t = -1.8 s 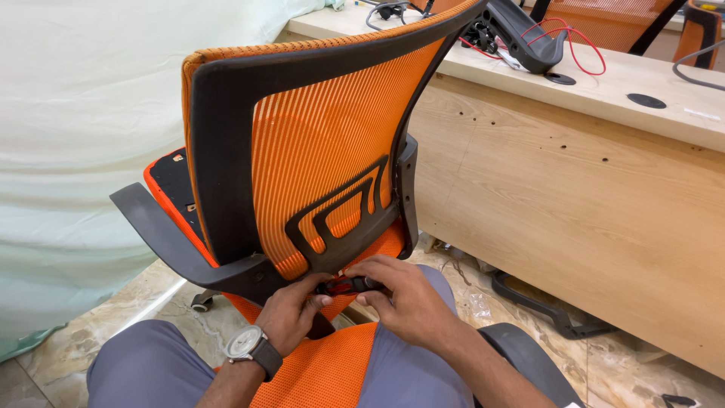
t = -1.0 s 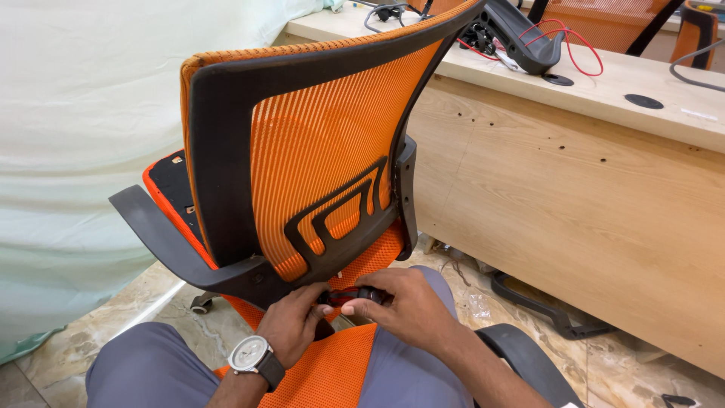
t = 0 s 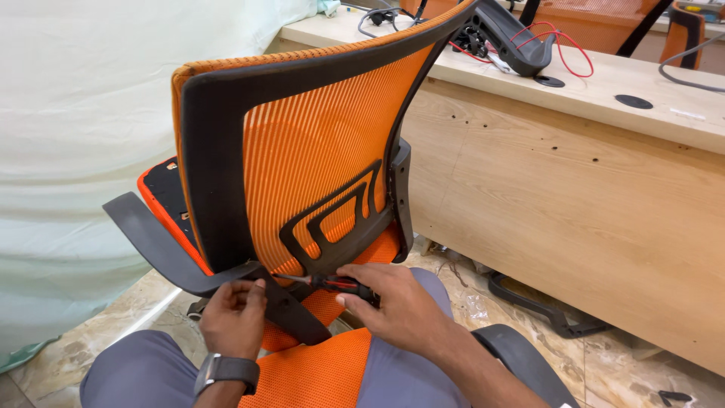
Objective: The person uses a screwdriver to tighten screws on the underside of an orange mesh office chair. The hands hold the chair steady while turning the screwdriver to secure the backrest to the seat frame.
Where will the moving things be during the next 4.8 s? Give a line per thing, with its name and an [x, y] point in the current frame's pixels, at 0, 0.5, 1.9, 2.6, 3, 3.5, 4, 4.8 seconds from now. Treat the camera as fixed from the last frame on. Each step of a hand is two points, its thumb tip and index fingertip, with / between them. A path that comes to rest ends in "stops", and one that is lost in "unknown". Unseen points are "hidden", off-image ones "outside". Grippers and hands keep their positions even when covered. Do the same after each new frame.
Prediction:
red and black screwdriver: [338, 284] [326, 284] [311, 282] [312, 279] [306, 289] [300, 280] [314, 283] [312, 279]
left hand: [261, 283]/[256, 288] [249, 284]/[220, 288] [283, 287]/[288, 272] [290, 288]/[294, 268] [284, 294]/[292, 274] [287, 294]/[289, 265] [298, 295]/[300, 268] [303, 291]/[298, 270]
right hand: [343, 300]/[343, 271] [328, 299]/[329, 271] [313, 297]/[314, 269] [304, 284]/[319, 273] [300, 305]/[327, 295] [302, 292]/[304, 264] [318, 297]/[319, 263] [326, 290]/[344, 284]

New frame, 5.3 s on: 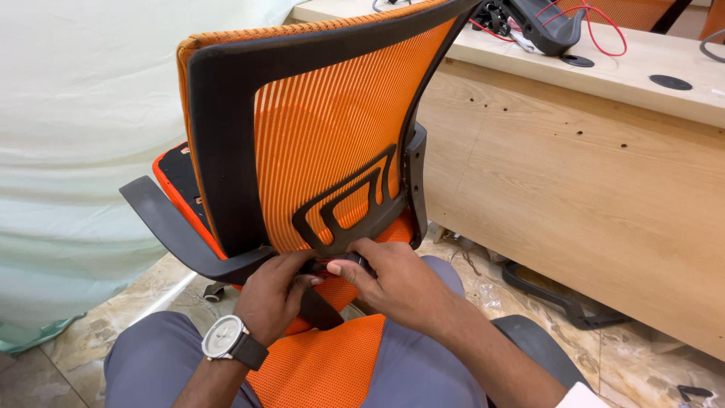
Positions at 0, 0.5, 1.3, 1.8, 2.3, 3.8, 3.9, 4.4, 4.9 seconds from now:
left hand: [315, 276]/[314, 251] [313, 276]/[315, 253] [308, 272]/[298, 248] [310, 274]/[304, 250] [309, 270]/[306, 248] [309, 268]/[307, 245] [310, 272]/[307, 250] [306, 264]/[301, 254] [310, 275]/[309, 255]
right hand: [342, 275]/[359, 277] [327, 276]/[334, 246] [323, 281]/[333, 248] [328, 276]/[338, 255] [322, 283]/[333, 252] [332, 271]/[341, 246] [330, 275]/[340, 242] [337, 280]/[334, 245] [335, 267]/[334, 240]

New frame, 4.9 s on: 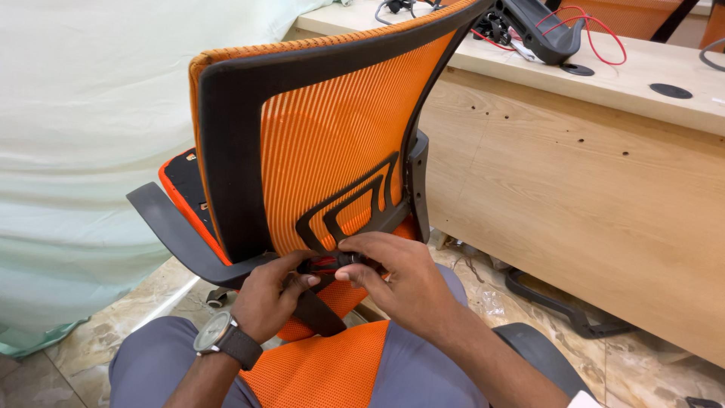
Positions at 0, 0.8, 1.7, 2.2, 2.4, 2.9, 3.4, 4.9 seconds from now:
right hand: [339, 270]/[338, 244] [340, 283]/[335, 246] [333, 281]/[342, 242] [339, 276]/[323, 255] [337, 279]/[346, 249] [335, 280]/[338, 243] [346, 286]/[332, 251] [349, 282]/[354, 252]

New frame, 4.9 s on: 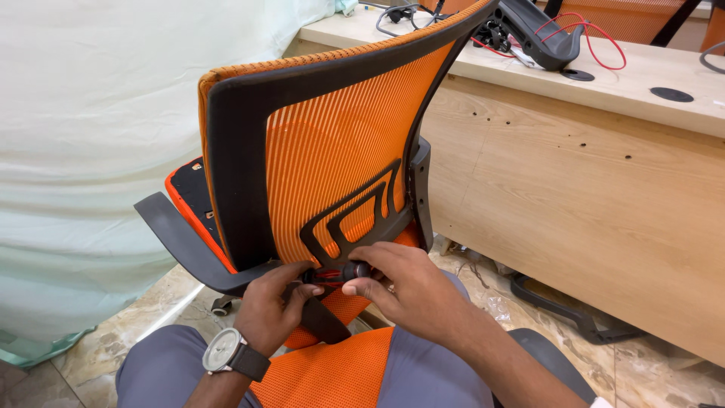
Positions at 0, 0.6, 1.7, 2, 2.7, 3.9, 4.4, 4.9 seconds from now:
right hand: [348, 290]/[352, 261] [352, 283]/[344, 256] [335, 293]/[337, 249] [343, 286]/[353, 262] [342, 293]/[333, 253] [335, 297]/[347, 272] [329, 293]/[336, 254] [345, 290]/[326, 261]

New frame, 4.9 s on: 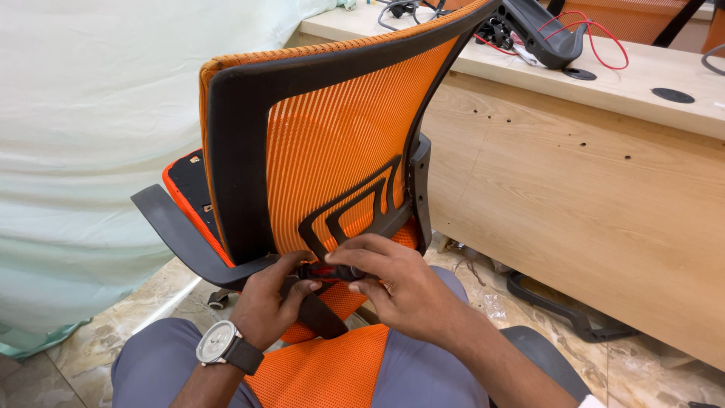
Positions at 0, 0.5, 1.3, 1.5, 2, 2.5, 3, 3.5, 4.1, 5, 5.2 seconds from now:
red and black screwdriver: [326, 272] [328, 272] [325, 274] [324, 271] [326, 271] [325, 271] [326, 276] [327, 270] [327, 268] [346, 295] [348, 285]
left hand: [314, 283]/[309, 256] [317, 284]/[309, 257] [316, 284]/[312, 259] [313, 282]/[311, 258] [311, 281]/[309, 258] [314, 281]/[309, 257] [315, 285]/[313, 257] [317, 285]/[309, 255] [313, 280]/[308, 256] [305, 306]/[316, 286] [317, 301]/[320, 285]
right hand: [347, 287]/[327, 257] [346, 291]/[340, 257] [339, 286]/[327, 258] [337, 291]/[343, 256] [338, 292]/[340, 253] [346, 290]/[333, 254] [334, 291]/[326, 264] [333, 289]/[337, 253] [336, 289]/[349, 260] [362, 312]/[357, 292] [354, 284]/[373, 286]

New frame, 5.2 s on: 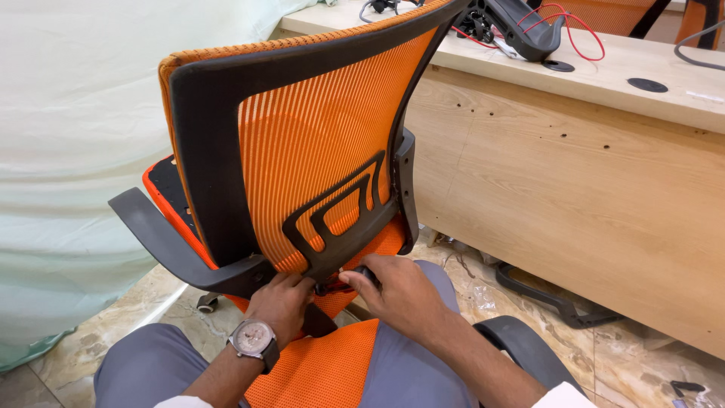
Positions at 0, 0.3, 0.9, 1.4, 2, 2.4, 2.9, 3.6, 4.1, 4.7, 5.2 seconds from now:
left hand: [308, 300]/[311, 284] [308, 296]/[310, 286] [313, 299]/[325, 277] [328, 302]/[328, 279] [327, 302]/[330, 283] [328, 300]/[328, 277] [322, 298]/[325, 278] stops
right hand: [344, 282]/[364, 283] [348, 297]/[333, 269] [339, 298]/[337, 267] [335, 306]/[340, 271] [344, 307]/[355, 284] [341, 308]/[348, 275] [341, 302]/[346, 270] [342, 301]/[342, 271] [342, 298]/[349, 269] [343, 296]/[334, 267] [344, 299]/[338, 273]

